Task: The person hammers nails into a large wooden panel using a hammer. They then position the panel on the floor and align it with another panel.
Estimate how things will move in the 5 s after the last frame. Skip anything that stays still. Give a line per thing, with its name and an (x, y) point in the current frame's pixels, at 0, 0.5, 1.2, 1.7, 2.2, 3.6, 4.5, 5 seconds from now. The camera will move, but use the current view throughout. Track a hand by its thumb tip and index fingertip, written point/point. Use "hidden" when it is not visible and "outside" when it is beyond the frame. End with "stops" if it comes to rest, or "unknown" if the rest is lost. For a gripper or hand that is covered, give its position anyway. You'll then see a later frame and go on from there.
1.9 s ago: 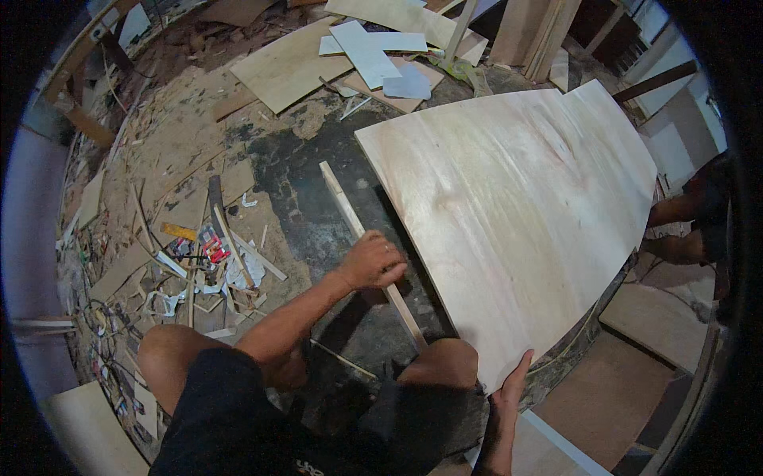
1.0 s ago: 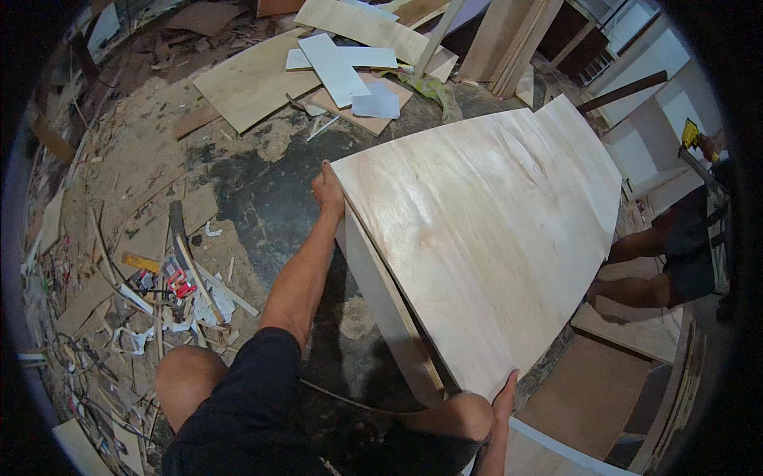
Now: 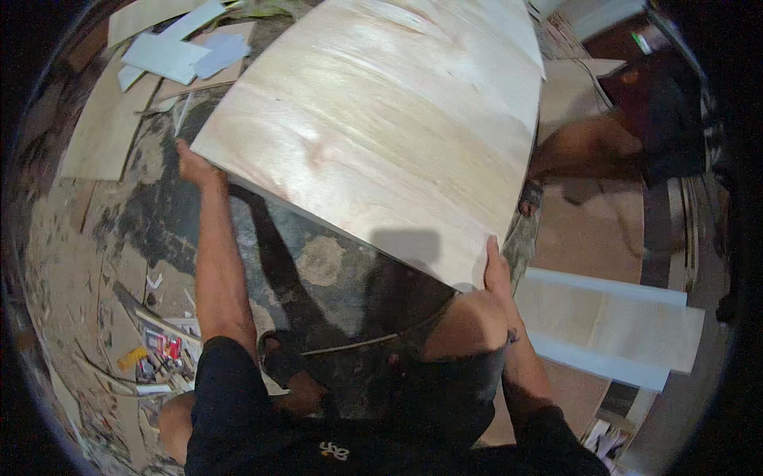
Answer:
large plywood panel with reddish knot: (387, 131) (389, 130) (386, 128) (400, 121) (406, 112) (407, 119) (398, 121) (397, 135)
narrow wooden side board: (322, 226) (326, 227) (332, 228) (344, 232) (349, 234) (346, 238) (339, 243) (335, 243)
left hand: (177, 140)/(198, 137) (183, 146)/(197, 150) (204, 140)/(208, 143) (202, 130)/(209, 136) (200, 132)/(205, 134) (195, 166)/(198, 157) (210, 179)/(209, 164) (202, 178)/(201, 166)
right hand: (493, 236)/(478, 248) (465, 294)/(467, 280) (476, 297)/(469, 292) (471, 286)/(466, 277) (469, 283)/(463, 278) (472, 290)/(473, 283) (479, 298)/(484, 292) (460, 337)/(467, 312)

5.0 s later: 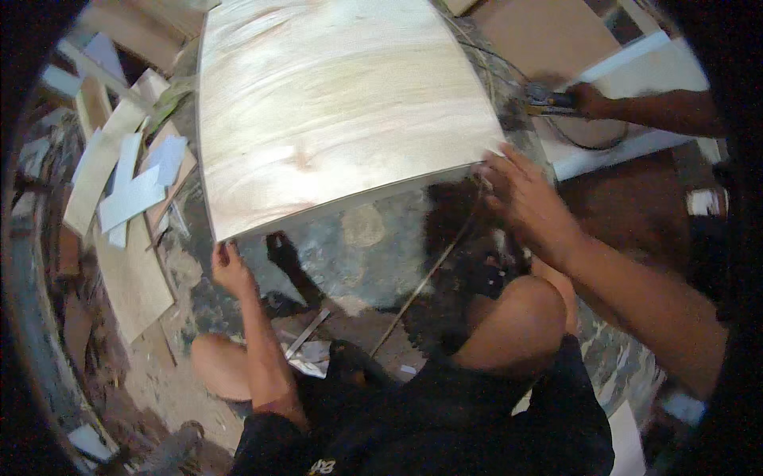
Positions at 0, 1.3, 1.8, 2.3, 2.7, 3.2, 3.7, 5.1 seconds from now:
large plywood panel with reddish knot: (334, 95) (332, 63) (332, 63) (332, 63) (332, 63) (332, 63) (332, 149) (349, 89)
left hand: (229, 244)/(221, 238) (244, 255)/(239, 242) (264, 439)/(267, 435) (126, 414)/(137, 417) unknown
right hand: (505, 197)/(492, 172) (468, 165)/(478, 143) (556, 390)/(555, 376) (282, 364)/(296, 368) (146, 82)/(162, 107) (144, 98)/(153, 109) (215, 146)/(225, 160) (202, 72)/(211, 75)

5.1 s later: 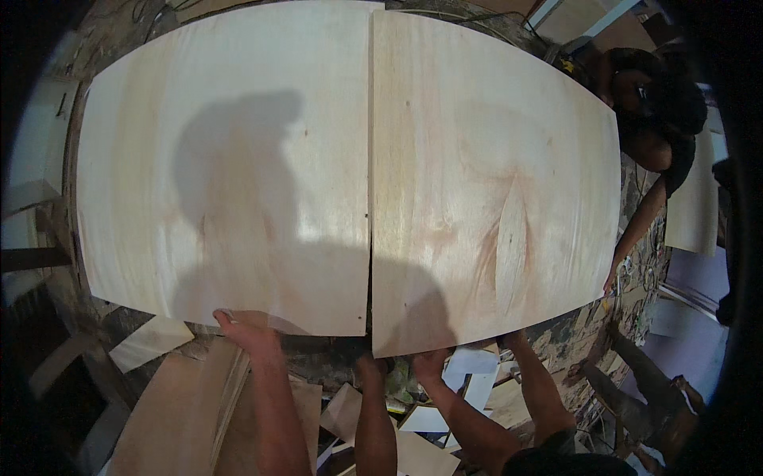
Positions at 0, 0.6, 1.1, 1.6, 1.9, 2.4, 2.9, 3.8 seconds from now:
large plywood panel with reddish knot: (501, 178) (492, 188) (477, 191) (468, 196) (462, 197) (475, 202) (470, 195) (415, 201)
plywood panel with attached side boards: (227, 173) (220, 161) (219, 147) (203, 138) (212, 124) (202, 159) stops
left hand: (214, 308)/(229, 288) (269, 304)/(230, 298) (332, 183)/(343, 140) (334, 121)/(336, 94) (366, 153)/(359, 117) (387, 199)/(363, 186) (367, 271)/(334, 230) (410, 25)/(385, 27)
right hand: (415, 339)/(423, 325) (399, 340)/(409, 323) (390, 339)/(404, 322) (386, 339)/(399, 324) (382, 337)/(396, 323) (388, 343)/(394, 334) (389, 335)/(392, 329) (395, 343)/(382, 327)

